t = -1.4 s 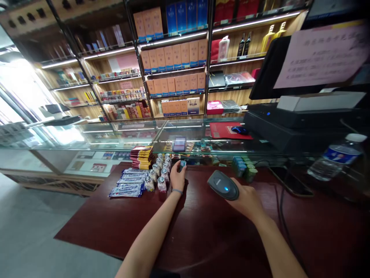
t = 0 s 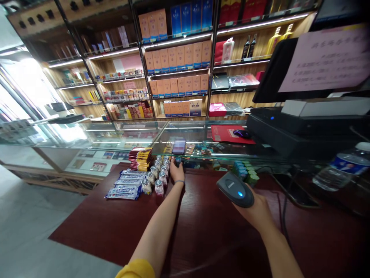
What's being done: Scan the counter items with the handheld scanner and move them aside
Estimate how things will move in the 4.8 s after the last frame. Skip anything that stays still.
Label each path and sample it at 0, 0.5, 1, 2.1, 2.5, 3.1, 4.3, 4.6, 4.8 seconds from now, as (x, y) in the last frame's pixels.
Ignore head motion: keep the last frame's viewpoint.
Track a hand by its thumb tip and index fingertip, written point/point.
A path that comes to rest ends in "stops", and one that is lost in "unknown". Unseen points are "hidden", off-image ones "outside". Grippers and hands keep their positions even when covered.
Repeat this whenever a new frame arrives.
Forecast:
gray handheld barcode scanner: (235, 190) (236, 188) (274, 186) (305, 191) (286, 186) (231, 190) (215, 199) (224, 191) (229, 189)
small blue gum pack: (243, 172) (243, 172) (243, 172) (239, 176) (210, 177) (179, 179) (180, 179) stops
left hand: (181, 163)/(177, 159) (182, 165)/(176, 159) (207, 173)/(201, 165) (240, 179)/(239, 174) (209, 173)/(204, 167) (177, 173)/(179, 172) (178, 173)/(181, 172) (184, 177)/(180, 169) (184, 177)/(179, 170)
right hand: (235, 196)/(236, 187) (234, 195)/(237, 182) (264, 190)/(271, 183) (286, 192)/(291, 192) (272, 190)/(278, 188) (231, 199)/(232, 185) (220, 208)/(215, 192) (226, 198)/(226, 186) (228, 196)/(230, 185)

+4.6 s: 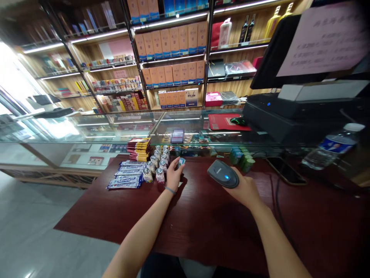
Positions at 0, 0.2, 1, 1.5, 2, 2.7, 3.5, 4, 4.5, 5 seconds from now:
gray handheld barcode scanner: (223, 175) (228, 172) (233, 172) (233, 173) (235, 171) (280, 165) (288, 166) (285, 166) (275, 165) (224, 172)
small blue gum pack: (180, 163) (180, 164) (177, 153) stops
small blue gum pack: (237, 156) (237, 156) (237, 156) (237, 156) (237, 156) (237, 156) (240, 157) (237, 155) (211, 158) (182, 167)
left hand: (185, 164)/(180, 158) (184, 164)/(179, 158) (180, 155)/(175, 153) (179, 154)/(175, 152) (183, 156)/(172, 149) (221, 160)/(218, 151) (239, 160)/(240, 154) (238, 157)/(238, 153) (209, 156)/(206, 151) (181, 161)/(183, 160)
right hand: (225, 181)/(225, 170) (227, 179)/(229, 168) (232, 178)/(234, 170) (232, 179)/(234, 169) (233, 178)/(236, 167) (268, 169)/(273, 167) (275, 169)/(278, 169) (273, 168)/(277, 168) (263, 169)/(269, 166) (225, 181)/(226, 170)

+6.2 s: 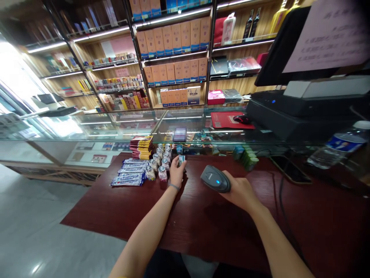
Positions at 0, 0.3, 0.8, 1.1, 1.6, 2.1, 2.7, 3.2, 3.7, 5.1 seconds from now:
gray handheld barcode scanner: (216, 179) (218, 177) (224, 174) (225, 174) (230, 172) (275, 164) (297, 167) (294, 167) (270, 164) (215, 181)
small blue gum pack: (180, 161) (180, 161) (179, 153) stops
small blue gum pack: (238, 153) (238, 153) (238, 153) (238, 153) (238, 153) (238, 153) (241, 150) (235, 154) (205, 162) (185, 164)
left hand: (186, 161)/(181, 156) (185, 162)/(179, 158) (184, 157)/(178, 154) (183, 156)/(177, 154) (186, 156)/(176, 149) (217, 157)/(215, 149) (240, 156)/(241, 146) (238, 155)/(238, 151) (205, 159)/(202, 152) (184, 160)/(186, 156)
right hand: (221, 186)/(220, 176) (222, 185)/(222, 175) (228, 181)/(228, 174) (228, 180)/(228, 173) (230, 179)/(231, 171) (264, 169)/(272, 163) (282, 169)/(287, 168) (280, 168)/(285, 167) (259, 169)/(267, 164) (219, 188)/(217, 178)

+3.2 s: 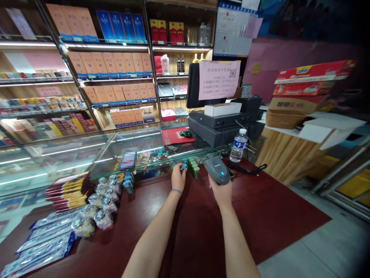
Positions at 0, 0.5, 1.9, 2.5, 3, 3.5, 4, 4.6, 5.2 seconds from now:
gray handheld barcode scanner: (217, 170) (204, 172) (165, 205) (170, 197) (169, 198) (170, 197) (170, 197) (173, 192) (199, 172)
small blue gum pack: (183, 168) (155, 185) (133, 196) (127, 195) (126, 191) stops
left hand: (185, 168)/(184, 165) (153, 183)/(151, 176) (131, 192)/(134, 186) (131, 195)/(124, 190) (131, 191)/(123, 189) (130, 189)/(122, 187) (131, 190)/(121, 186) (138, 197)/(120, 189) (157, 185)/(151, 177)
right hand: (209, 174)/(213, 171) (197, 179)/(203, 172) (170, 211)/(167, 201) (172, 205)/(170, 194) (171, 205)/(171, 195) (173, 203)/(172, 196) (173, 203)/(172, 195) (175, 200)/(174, 189) (196, 179)/(202, 171)

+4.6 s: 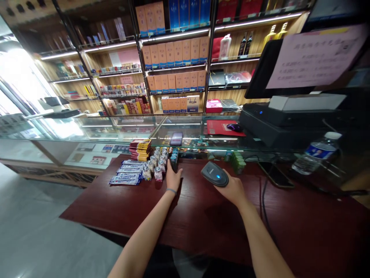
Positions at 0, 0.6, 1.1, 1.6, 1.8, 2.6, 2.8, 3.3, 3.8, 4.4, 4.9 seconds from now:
gray handheld barcode scanner: (215, 175) (248, 166) (274, 169) (273, 171) (273, 171) (268, 169) (264, 168) (235, 168) (207, 182) (202, 188) (206, 183)
small blue gum pack: (228, 156) (228, 156) (228, 156) (226, 154) (228, 157) (215, 162) (203, 168) (178, 170) (176, 171) stops
left hand: (181, 169)/(169, 158) (200, 164)/(196, 157) (227, 160)/(226, 150) (227, 161)/(233, 152) (228, 160)/(231, 154) (215, 161)/(212, 156) (202, 162)/(199, 158) (176, 164)/(178, 159) (173, 164)/(177, 162) (172, 164)/(176, 163) (176, 164)/(176, 161)
right hand: (215, 181)/(216, 173) (242, 171)/(251, 166) (262, 171)/(271, 171) (260, 172)/(270, 170) (260, 173)/(268, 172) (256, 171)/(265, 171) (251, 171)/(258, 170) (229, 174)/(236, 169) (210, 189)/(208, 177) (207, 196)/(202, 186) (210, 190)/(205, 176)

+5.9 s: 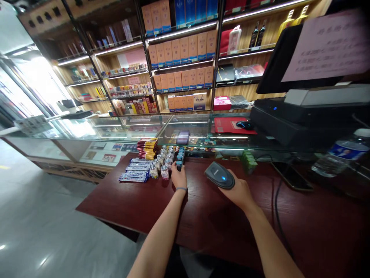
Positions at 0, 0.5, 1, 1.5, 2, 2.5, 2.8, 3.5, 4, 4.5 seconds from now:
gray handheld barcode scanner: (220, 175) (222, 175) (222, 175) (230, 172) (274, 168) (323, 178) (322, 179) (313, 178) (276, 169) (227, 178)
small green gum pack: (252, 167) (252, 167) (252, 167) (252, 167) (252, 167) (252, 167) (253, 165) (244, 169) (203, 164) (196, 162)
left hand: (184, 166)/(178, 162) (184, 164)/(179, 159) (185, 164)/(173, 158) (185, 164)/(175, 158) (202, 164)/(196, 156) (245, 170)/(244, 159) (252, 172)/(254, 159) (244, 170)/(243, 165) (201, 160)/(200, 154) (196, 157)/(197, 153)
right hand: (220, 183)/(220, 173) (221, 183)/(223, 172) (222, 183)/(223, 172) (227, 179)/(230, 171) (263, 172)/(273, 167) (302, 178)/(317, 179) (302, 179)/(319, 179) (294, 178)/(309, 178) (264, 174)/(277, 171) (230, 187)/(232, 179)

